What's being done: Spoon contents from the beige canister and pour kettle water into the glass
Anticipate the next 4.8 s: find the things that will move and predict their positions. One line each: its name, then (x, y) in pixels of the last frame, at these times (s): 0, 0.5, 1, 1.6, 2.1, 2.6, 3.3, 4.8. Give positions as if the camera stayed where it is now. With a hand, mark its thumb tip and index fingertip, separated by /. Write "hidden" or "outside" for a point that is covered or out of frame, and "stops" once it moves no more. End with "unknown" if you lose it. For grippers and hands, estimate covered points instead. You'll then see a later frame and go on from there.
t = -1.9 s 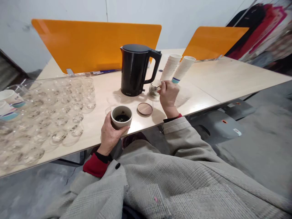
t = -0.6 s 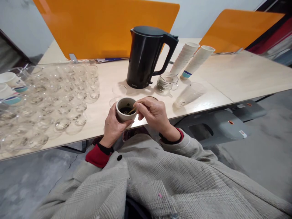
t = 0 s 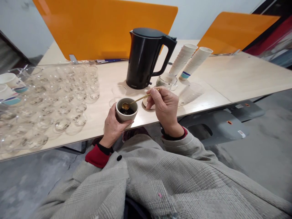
beige canister: (126, 111) (127, 112) (127, 111) (126, 111) (126, 111) (126, 111) (126, 112) (122, 70)
round wooden lid: (147, 105) (147, 105) (147, 105) (147, 105) (147, 105) (147, 105) (140, 100) (123, 57)
long gold spoon: (139, 99) (141, 92) (127, 89) (130, 83) (172, 76) (169, 83) stops
left hand: (132, 121)/(118, 101) (133, 121)/(118, 102) (132, 121)/(118, 102) (132, 120)/(118, 102) (131, 119)/(118, 101) (132, 120)/(118, 102) (133, 121)/(118, 104) (119, 120)/(119, 113)
right hand: (151, 87)/(147, 95) (162, 80)/(153, 86) (130, 81)/(129, 86) (137, 78)/(133, 83) (178, 71)/(172, 74) (168, 87)/(172, 80) (132, 106)/(133, 90) (116, 65)/(119, 46)

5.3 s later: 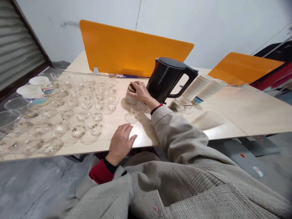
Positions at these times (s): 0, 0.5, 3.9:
clear plastic cup: (136, 110) (136, 110) (140, 118)
left hand: (135, 134)/(135, 128) (136, 135)/(135, 128) (141, 129)/(139, 122)

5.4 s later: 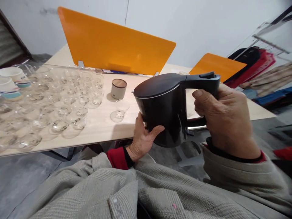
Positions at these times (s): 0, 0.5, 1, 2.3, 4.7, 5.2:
black electric kettle: (163, 111) (159, 110) (158, 108) (157, 108) (147, 79) (147, 79)
left hand: (165, 125)/(150, 110) (160, 122)/(147, 110) (158, 120)/(147, 110) (156, 121)/(146, 111) (117, 122)/(114, 113) (118, 117)/(112, 106)
right hand: (190, 90)/(201, 104) (178, 86)/(196, 99) (175, 86)/(188, 96) (174, 86)/(184, 97) unknown

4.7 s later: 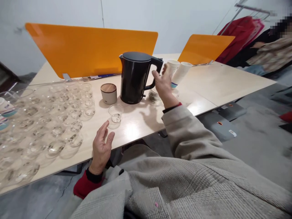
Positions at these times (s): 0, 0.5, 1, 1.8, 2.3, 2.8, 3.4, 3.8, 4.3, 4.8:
left hand: (113, 131)/(109, 121) (114, 124)/(106, 114) (116, 126)/(111, 116) (114, 127)/(108, 118) stops

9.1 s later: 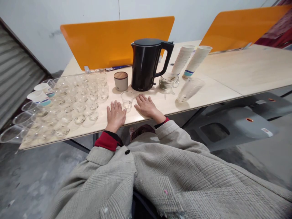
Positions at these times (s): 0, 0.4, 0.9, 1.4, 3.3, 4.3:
long gold spoon: (170, 80) (170, 80) (170, 80) (170, 80) (169, 78) (180, 69)
right hand: (135, 105)/(137, 97) (135, 105)/(137, 98) (135, 105)/(137, 98) (135, 105)/(136, 98) (174, 69)/(171, 73) (184, 57)/(183, 65)

